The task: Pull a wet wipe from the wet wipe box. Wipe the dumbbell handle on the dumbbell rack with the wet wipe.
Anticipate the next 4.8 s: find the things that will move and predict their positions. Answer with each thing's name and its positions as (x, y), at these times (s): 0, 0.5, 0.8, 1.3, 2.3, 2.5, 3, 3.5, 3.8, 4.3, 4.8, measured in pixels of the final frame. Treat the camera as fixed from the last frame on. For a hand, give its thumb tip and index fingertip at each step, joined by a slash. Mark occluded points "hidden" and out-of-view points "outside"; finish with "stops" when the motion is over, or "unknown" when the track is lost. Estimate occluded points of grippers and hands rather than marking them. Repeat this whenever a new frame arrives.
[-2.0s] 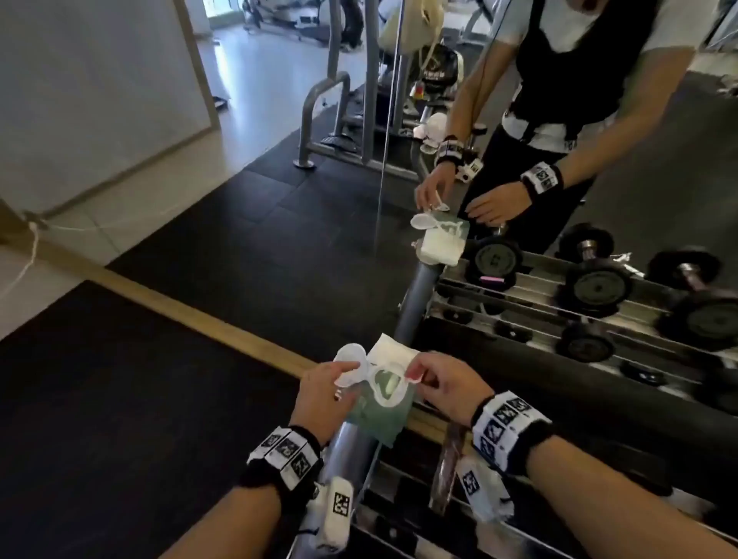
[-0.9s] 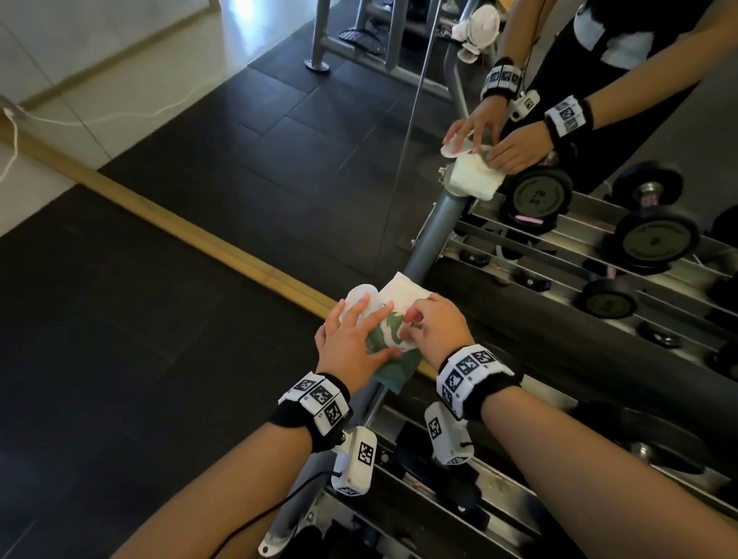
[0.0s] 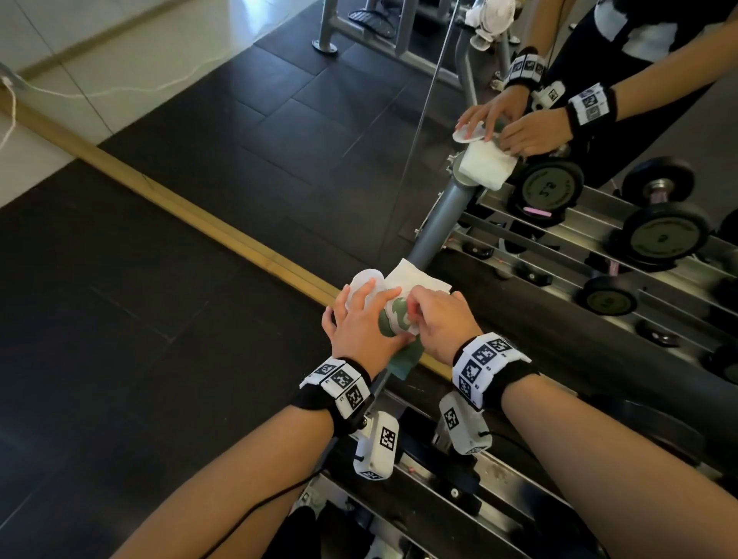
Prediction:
white wet wipe: hidden (428, 299) (502, 320) (580, 405) (545, 447) (530, 423) (513, 444) (521, 390) (454, 371) (456, 393) (460, 387)
left hand: (411, 334)/(395, 288) (409, 336)/(393, 294) (423, 320)/(417, 279) (566, 391)/(553, 381) (528, 448)/(515, 349) (497, 435)/(508, 405) (485, 415)/(485, 401) (421, 429)/(417, 412) (421, 443)/(414, 422) (429, 447)/(428, 430) (445, 456)/(433, 439)
right hand: (410, 323)/(409, 315) (461, 284)/(461, 283) (532, 305)/(537, 305) (617, 401)/(639, 409) (565, 430)/(580, 376) (547, 433)/(549, 409) (523, 448)/(546, 439) (520, 390)/(493, 363) (495, 393)/(446, 368) (495, 421)/(447, 398) (483, 415)/(452, 395)

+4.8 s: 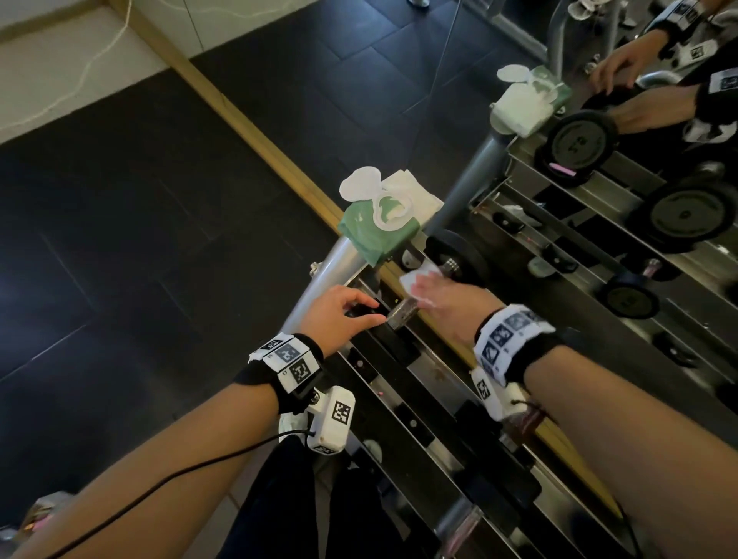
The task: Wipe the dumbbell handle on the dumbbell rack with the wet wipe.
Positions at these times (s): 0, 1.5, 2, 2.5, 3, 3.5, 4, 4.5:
white wet wipe: (419, 280) (430, 269) (435, 272) (414, 297) (426, 303) (413, 313) (442, 305) (429, 312)
right hand: (430, 306)/(412, 288) (438, 295)/(427, 266) (433, 315)/(426, 283) (409, 338)/(408, 313) (406, 326)/(418, 298) (424, 311)/(423, 290) (452, 309)/(461, 284) (424, 326)/(412, 304)

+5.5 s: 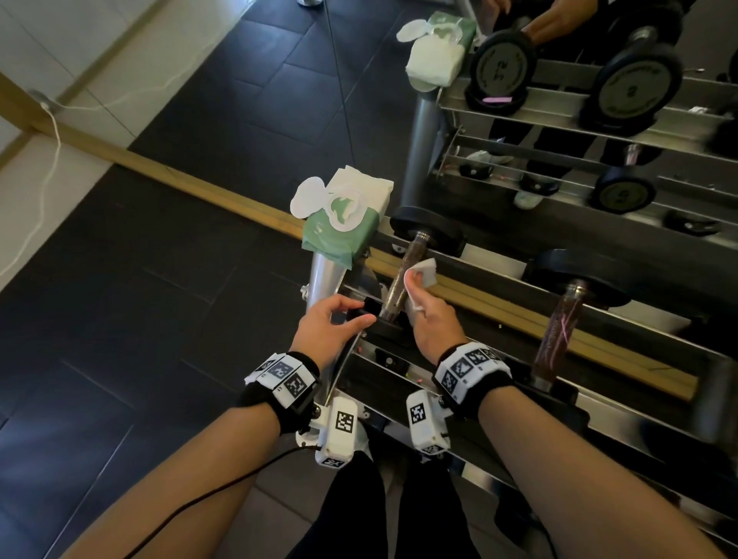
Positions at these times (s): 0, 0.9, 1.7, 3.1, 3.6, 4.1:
white wet wipe: (421, 277) (420, 283) (415, 308) (423, 291) (427, 302) (424, 306)
right hand: (413, 306)/(402, 271) (426, 263)/(425, 250) (418, 317)/(411, 278) (414, 281)/(418, 260) (422, 301)/(416, 280) (419, 307)/(409, 283)

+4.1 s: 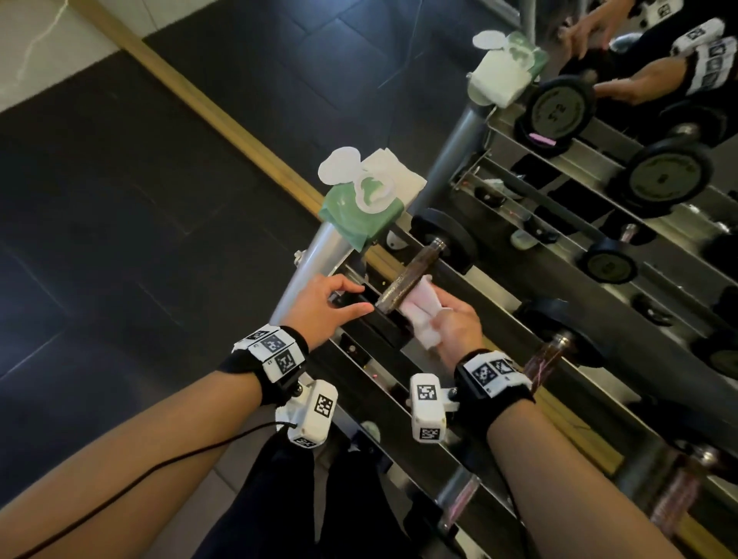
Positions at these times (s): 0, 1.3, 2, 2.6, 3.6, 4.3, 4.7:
white wet wipe: (423, 311) hidden hidden (395, 247) (397, 262) (395, 302) (441, 292)
right hand: (419, 311)/(416, 285) (412, 276)/(398, 273) (406, 274)/(393, 279) (420, 251)/(401, 245) (423, 276)/(400, 265) (401, 314)/(387, 322) (454, 284)/(452, 266)

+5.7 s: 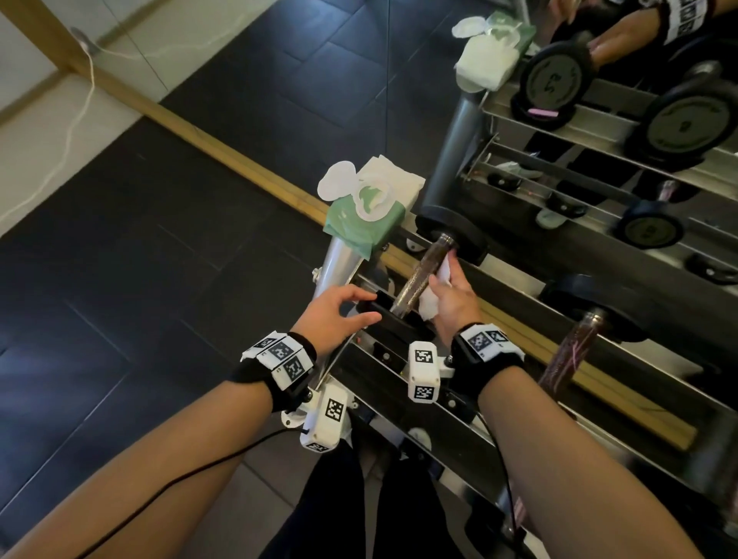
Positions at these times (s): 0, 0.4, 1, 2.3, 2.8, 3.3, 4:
white wet wipe: (434, 294) (436, 299) (431, 307) (433, 295) (434, 287) (447, 327) (652, 403)
left hand: (378, 316)/(378, 299) (379, 316)/(377, 299) (377, 316)/(376, 299) (377, 316)/(375, 299) (379, 317)/(375, 303) (380, 320)/(374, 304) (546, 414)/(528, 378)
right hand: (430, 281)/(444, 251) (444, 283)/(442, 262) (435, 301)/(441, 274) (436, 297)/(434, 260) (436, 274)/(429, 256) (440, 324)/(428, 311) (660, 408)/(657, 376)

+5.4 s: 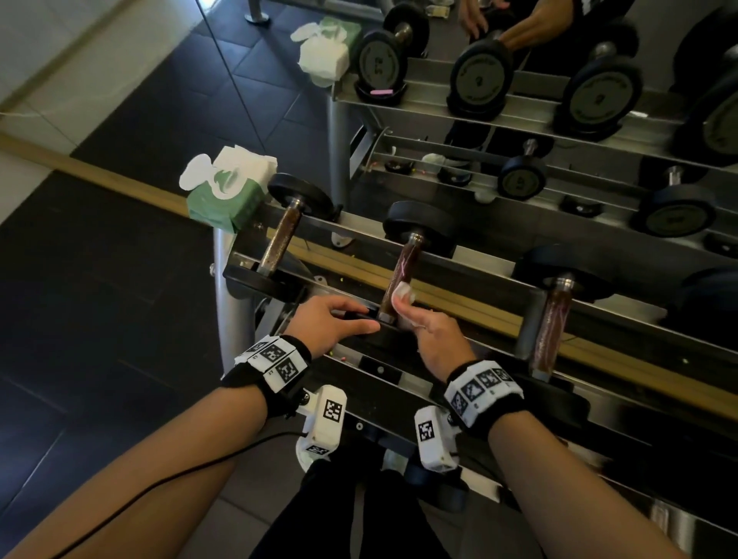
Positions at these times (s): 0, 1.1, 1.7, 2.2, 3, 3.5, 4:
white wet wipe: (402, 295) (402, 313) (417, 307) (415, 298) (421, 297) (419, 302) (414, 303)
right hand: (402, 305)/(387, 299) (406, 316)/(391, 314) (420, 307)/(406, 295) (418, 304)/(416, 264) (428, 307)/(424, 275) (425, 313)/(424, 269) (418, 318)/(418, 270)

